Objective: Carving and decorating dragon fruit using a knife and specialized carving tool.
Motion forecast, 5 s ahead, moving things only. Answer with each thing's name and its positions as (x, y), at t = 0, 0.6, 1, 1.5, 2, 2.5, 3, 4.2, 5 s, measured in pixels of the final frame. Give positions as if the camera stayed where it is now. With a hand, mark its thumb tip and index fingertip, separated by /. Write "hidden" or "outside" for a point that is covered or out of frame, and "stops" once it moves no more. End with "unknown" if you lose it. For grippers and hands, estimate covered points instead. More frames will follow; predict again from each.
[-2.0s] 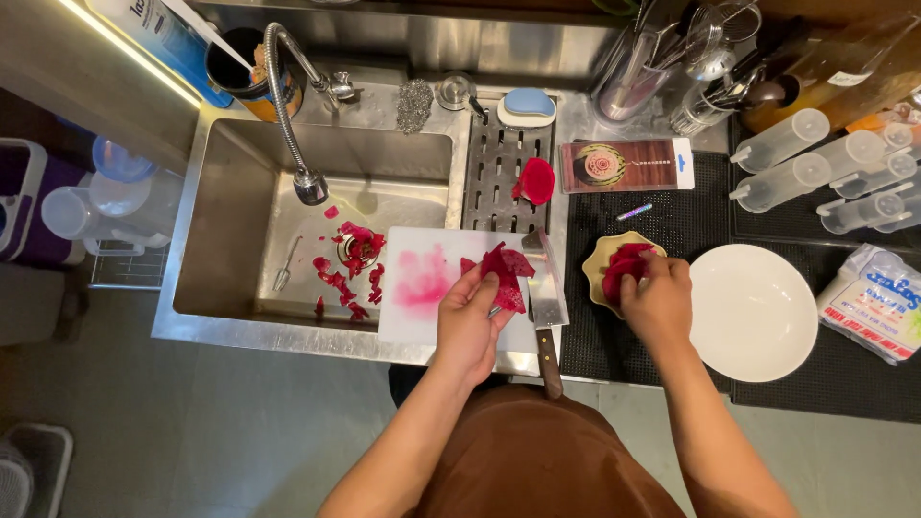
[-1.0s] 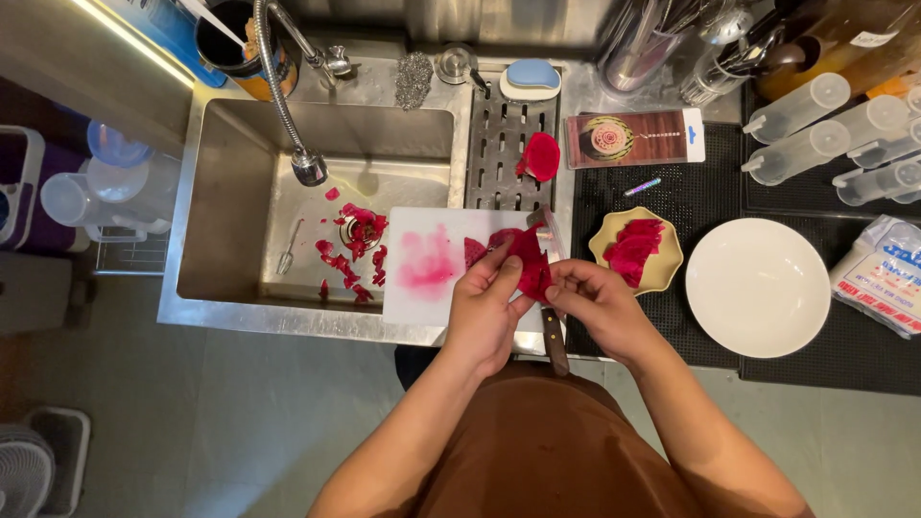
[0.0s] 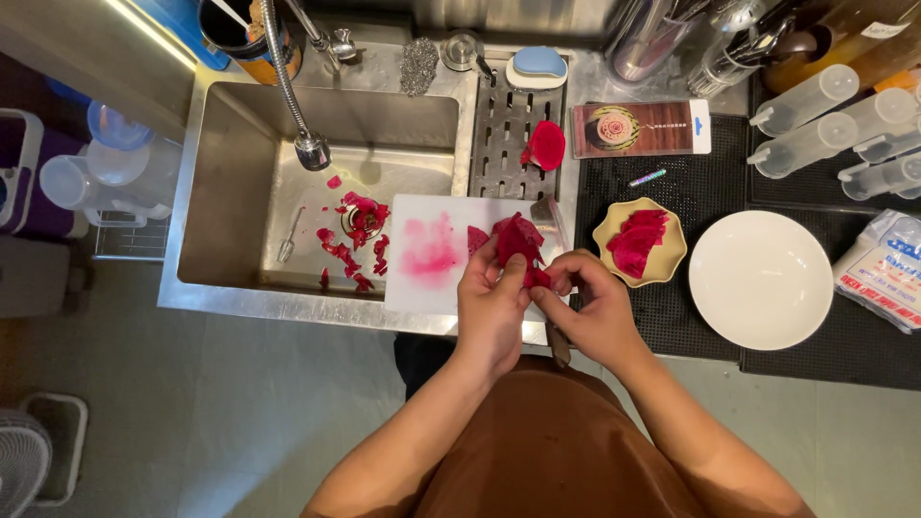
red dragon fruit wedge: (518, 243) (516, 246) (514, 246) (515, 261) (485, 280) (418, 254) (399, 264) (357, 240) (292, 238)
thin dragon fruit slice: hidden (548, 288) (600, 256) (636, 246) stops
long thin dragon fruit strip: hidden hidden hidden hidden hidden hidden hidden (454, 275) (418, 261)
left hand: (516, 258)/(512, 234) (517, 258)/(510, 235) (514, 259)/(508, 235) (504, 264)/(513, 245) (471, 272)/(482, 250) (402, 245)/(426, 231) (389, 252)/(415, 244) (353, 232)/(379, 210) (287, 237)/(305, 217)
right hand: (536, 295)/(546, 276) (544, 300)/(554, 281) (591, 267)/(595, 254) (643, 252)/(658, 247) (540, 254)/(531, 241) (450, 247)/(447, 230) (432, 256)/(430, 247) (392, 251)/(389, 247) (351, 238)/(346, 234)

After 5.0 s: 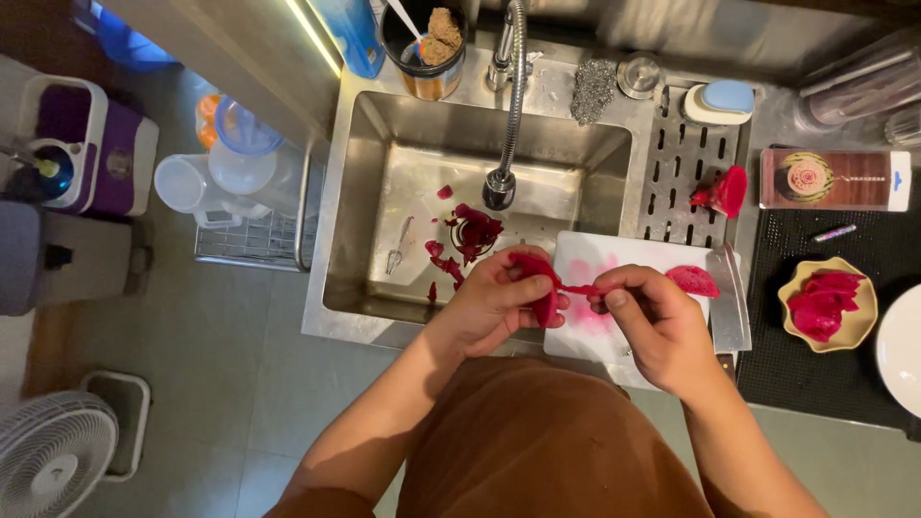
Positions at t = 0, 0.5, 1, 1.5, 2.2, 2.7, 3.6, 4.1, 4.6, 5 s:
red dragon fruit wedge: (537, 283) (513, 308) (485, 331) (443, 307) (546, 271) (590, 262) (651, 260) (675, 269) (676, 273) (604, 275)
pen-shaped carving knife with iridescent handle: (649, 338) (649, 338) (649, 338) (649, 338) (649, 338) (649, 338) (703, 326) (801, 358) (809, 358) (826, 377)
long thin dragon fruit strip: (580, 289) (569, 277) (533, 265) (491, 252) (442, 237) stops
left hand: (540, 284)/(546, 259) (515, 311)/(521, 283) (492, 351)/(496, 318) (419, 287)/(443, 284) (509, 264)/(539, 239) (556, 259)/(588, 231) (608, 240)/(654, 221) (635, 276)/(679, 232) (642, 288)/(680, 238) (595, 265)/(608, 257)
right hand: (614, 295)/(602, 287) (597, 280)/(586, 271) (549, 248)/(539, 239) (498, 247)/(487, 211) (712, 304)/(718, 301) (696, 332)/(701, 332) (705, 345)/(706, 326) (787, 340)/(790, 344) (799, 347)/(782, 338) (799, 362)/(800, 350)

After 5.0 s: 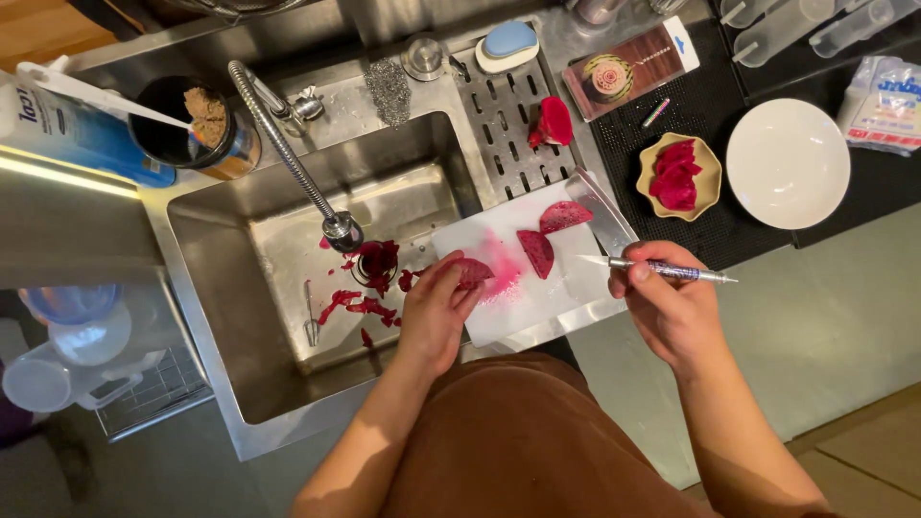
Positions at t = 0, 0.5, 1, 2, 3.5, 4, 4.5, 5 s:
red dragon fruit wedge: (469, 272) (479, 260) (500, 254) (513, 266) (499, 263) (506, 265) (531, 294) (485, 283)
pen-shaped carving knife with iridescent handle: (665, 269) (665, 277) (650, 247) (610, 221) (656, 298) (670, 277) (631, 246) (622, 259)
left hand: (455, 270)/(465, 254) (462, 257)/(473, 249) (474, 251)/(490, 244) (498, 266)/(511, 249) (469, 267)/(497, 229) (504, 298)/(504, 231) (522, 299)/(533, 261) (505, 286)/(493, 261)
right hand: (641, 268)/(636, 257) (640, 282)/(636, 259) (623, 237)/(617, 216) (564, 221)/(556, 202) (603, 310)/(602, 284) (611, 287)/(614, 266) (579, 242)/(572, 231) (579, 252)/(571, 244)

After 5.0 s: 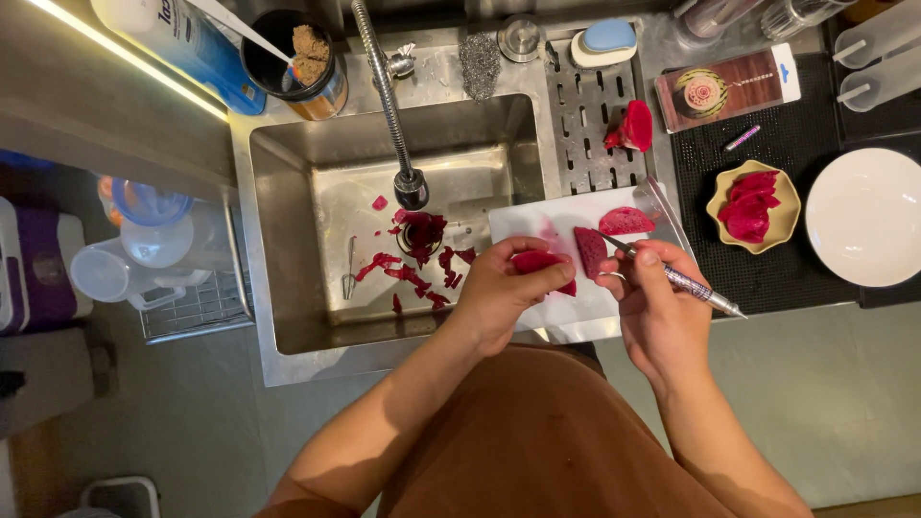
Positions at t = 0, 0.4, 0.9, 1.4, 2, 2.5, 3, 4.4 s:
red dragon fruit wedge: (543, 268) (533, 266) (495, 261) (499, 269) (566, 296) (568, 302) (568, 303) (574, 283)
pen-shaped carving knife with iridescent handle: (679, 279) (668, 277) (671, 285) (668, 298) (702, 334) (693, 345) stops
left hand: (564, 274)/(554, 249) (532, 259)/(534, 250) (505, 254)/(498, 240) (512, 277)/(501, 244) (559, 334)/(579, 237) (572, 341)/(584, 240) (574, 340)/(585, 241) (582, 324)/(586, 231)
right hand: (646, 257)/(639, 248) (638, 257)/(632, 249) (628, 271)/(631, 261) (616, 287)/(618, 270) (608, 313)/(622, 295) (602, 329)/(610, 310) (602, 328)/(606, 305) (604, 317)/(614, 298)

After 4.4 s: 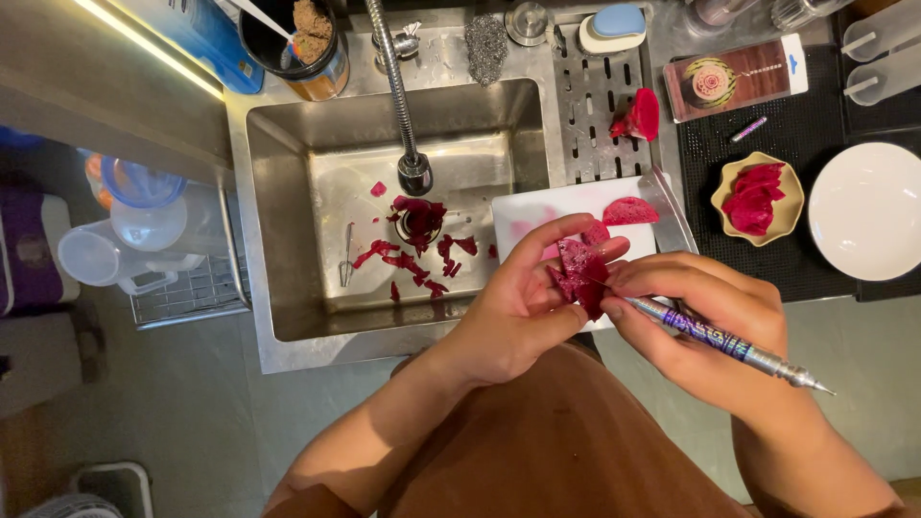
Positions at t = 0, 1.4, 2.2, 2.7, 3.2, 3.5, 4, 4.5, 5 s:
red dragon fruit wedge: (581, 273) (580, 258) (580, 249) (580, 246) (588, 244) (593, 249) (592, 247) stops
pen-shaped carving knife with iridescent handle: (708, 334) (697, 348) (693, 345) (686, 347) (695, 349) (695, 351) (699, 352) (693, 345) (691, 346)
left hand: (588, 316)/(594, 221) (588, 297)/(580, 215) (586, 285)/(570, 212) (585, 279)/(566, 211) (580, 274)/(565, 223) (555, 248)/(562, 218) (551, 247)/(568, 218) (547, 245)/(566, 218) (544, 238)/(563, 214)
right hand: (612, 309)/(624, 289) (608, 299)/(629, 285) (610, 292)/(631, 279) (607, 290)/(628, 277) (616, 291)/(638, 276) (617, 294)/(638, 281) (616, 293)/(637, 281) (612, 292)/(632, 277) (610, 288)/(630, 276)

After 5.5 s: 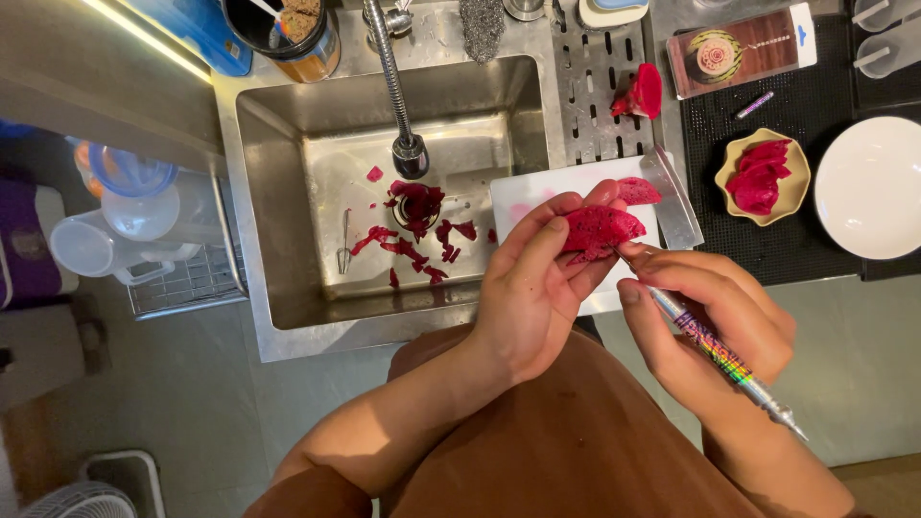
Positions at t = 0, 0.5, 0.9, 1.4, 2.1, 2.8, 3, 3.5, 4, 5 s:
red dragon fruit wedge: (600, 229) (600, 261) (575, 257) (583, 260) (584, 264) stops
pen-shaped carving knife with iridescent handle: (708, 342) (773, 341) (773, 353) (664, 411) (670, 411) (676, 410) (675, 407) stops
left hand: (553, 224)/(576, 203) (559, 221)/(595, 221) (555, 214)/(601, 215) (548, 202)/(598, 230) (548, 205)/(607, 231) (549, 205)/(606, 237) stops
right hand: (624, 280)/(648, 271) (689, 304)/(707, 298) (721, 315)/(716, 287) (594, 364)/(629, 353) (605, 357)/(631, 356) (611, 357)/(633, 351) (607, 352)/(633, 347) (609, 347)/(634, 343) (608, 343)/(633, 338) (608, 340)/(637, 335)

